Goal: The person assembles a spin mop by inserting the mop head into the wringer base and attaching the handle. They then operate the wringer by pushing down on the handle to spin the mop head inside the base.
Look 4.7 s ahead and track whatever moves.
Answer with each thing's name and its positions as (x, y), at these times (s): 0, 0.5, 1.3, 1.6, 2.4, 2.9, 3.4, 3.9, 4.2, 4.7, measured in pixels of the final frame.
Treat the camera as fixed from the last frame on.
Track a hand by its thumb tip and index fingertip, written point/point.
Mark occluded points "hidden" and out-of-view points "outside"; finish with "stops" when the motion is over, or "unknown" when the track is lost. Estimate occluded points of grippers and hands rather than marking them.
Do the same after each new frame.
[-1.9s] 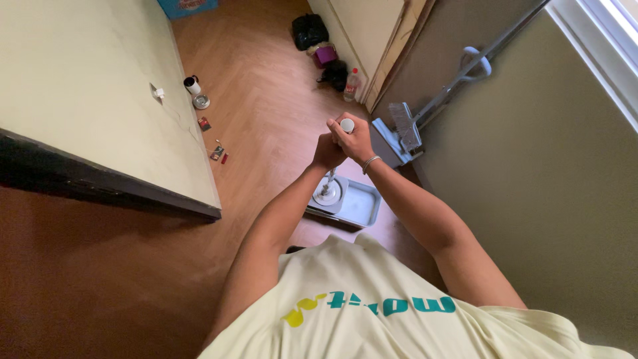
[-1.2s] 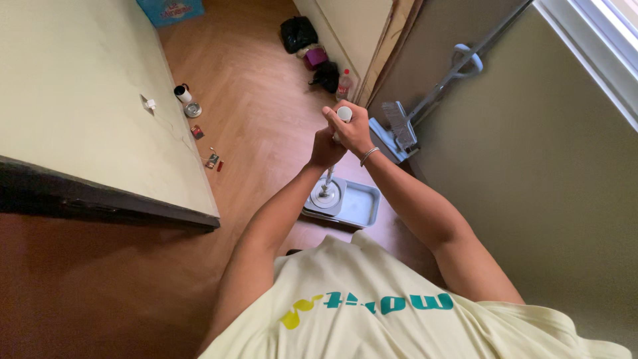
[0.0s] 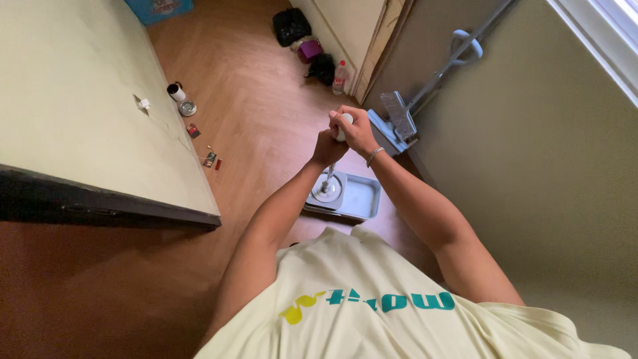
left hand: (349, 137)/(346, 137) (349, 138)/(346, 134) (350, 135)/(346, 133) (354, 127)/(350, 128) (355, 125)/(350, 123) (354, 125)/(350, 124) (353, 125)/(350, 124) (352, 128)/(349, 124) (350, 135)/(345, 132) (349, 136)/(343, 132)

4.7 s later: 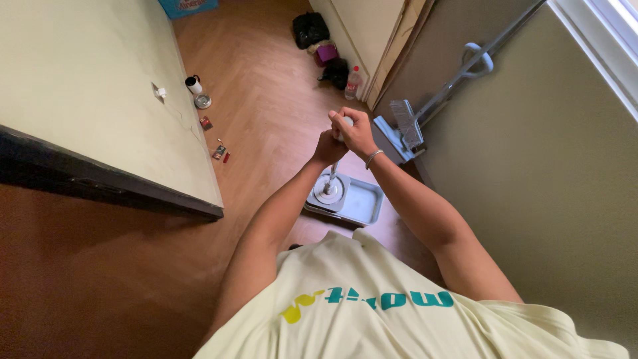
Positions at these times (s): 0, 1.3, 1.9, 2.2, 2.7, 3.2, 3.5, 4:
white spin mop with metal pole: (334, 170) (336, 160) (336, 161) (348, 137) (364, 113) (344, 156) (341, 152) (336, 161)
left hand: (351, 138)/(346, 134) (350, 142)/(345, 140) (361, 123)/(356, 119) (396, 74)/(392, 75) (387, 109)/(379, 113) (356, 141)/(350, 137) (357, 144)/(351, 144) (362, 123)/(358, 125)
right hand: (332, 114)/(338, 129) (330, 123)/(337, 137) (338, 96)/(340, 108) unknown

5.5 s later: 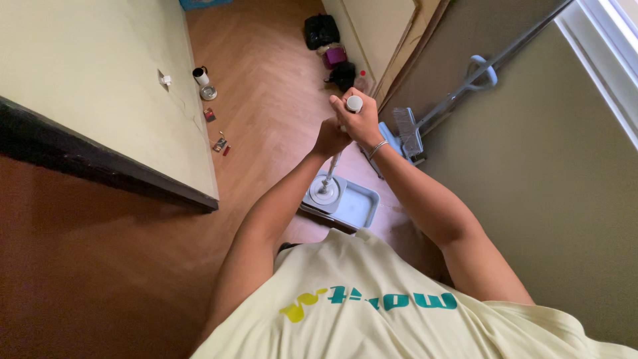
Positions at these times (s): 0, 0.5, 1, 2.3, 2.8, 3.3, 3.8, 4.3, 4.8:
right hand: (332, 99)/(344, 108) (327, 107)/(341, 113) (324, 110)/(337, 115) (325, 107)/(335, 117) (323, 109)/(336, 113) (324, 114)/(337, 116) (327, 116)/(340, 119) (327, 115)/(338, 118) (328, 110)/(338, 117)

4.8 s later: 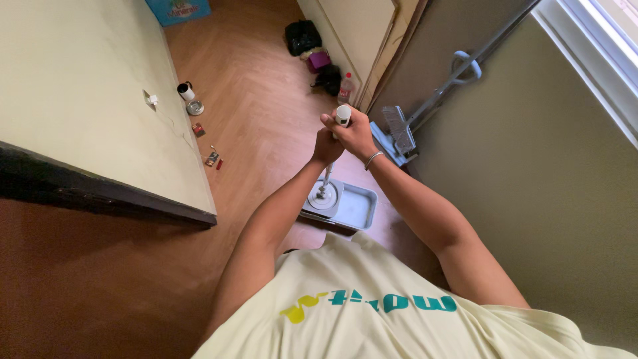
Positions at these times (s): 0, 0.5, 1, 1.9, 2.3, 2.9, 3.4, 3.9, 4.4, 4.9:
left hand: (349, 130)/(348, 124) (349, 137)/(347, 135) (349, 144)/(346, 143) (350, 131)/(343, 124) (347, 135)/(345, 133) (347, 136)/(347, 127) (343, 141)/(343, 133) (343, 138)/(341, 135) (341, 133)/(337, 134) (340, 131)/(333, 130)
right hand: (323, 118)/(334, 123) (325, 115)/(336, 124) (328, 114)/(338, 123) (326, 121)/(335, 127) (326, 118)/(335, 126) (320, 121)/(329, 119) (316, 120)/(323, 131) (319, 116)/(327, 126) (320, 116)/(327, 125) (320, 119)/(324, 118)

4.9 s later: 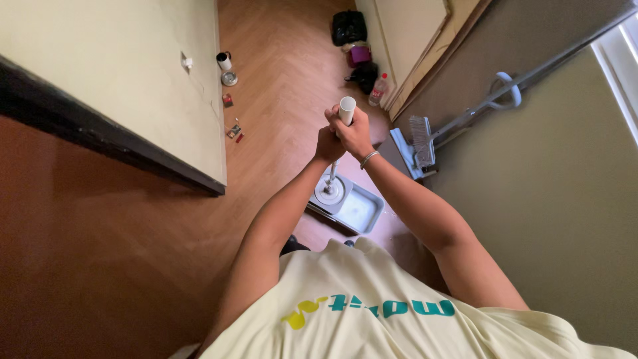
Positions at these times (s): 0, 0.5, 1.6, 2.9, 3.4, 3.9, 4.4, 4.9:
right hand: (329, 115)/(334, 115) (330, 106)/(335, 117) (325, 113)/(332, 117) (332, 103)/(338, 114) (335, 103)/(339, 114) stops

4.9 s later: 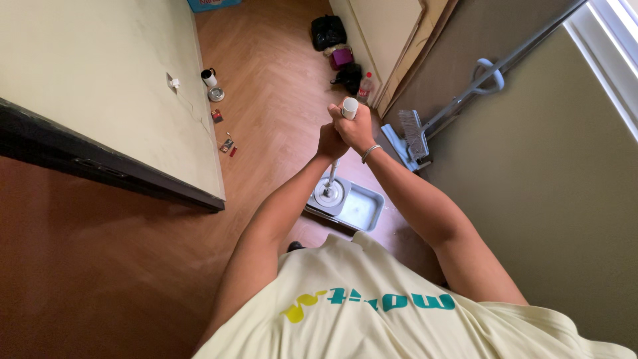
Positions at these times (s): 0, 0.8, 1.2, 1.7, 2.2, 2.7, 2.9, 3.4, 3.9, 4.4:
right hand: (331, 107)/(338, 118) (332, 105)/(339, 115) (330, 105)/(338, 115) (326, 102)/(334, 113) (323, 102)/(331, 113) (318, 107)/(328, 114) (318, 113)/(331, 113) (321, 119)/(330, 118) (322, 120)/(331, 119) (324, 108)/(331, 117)

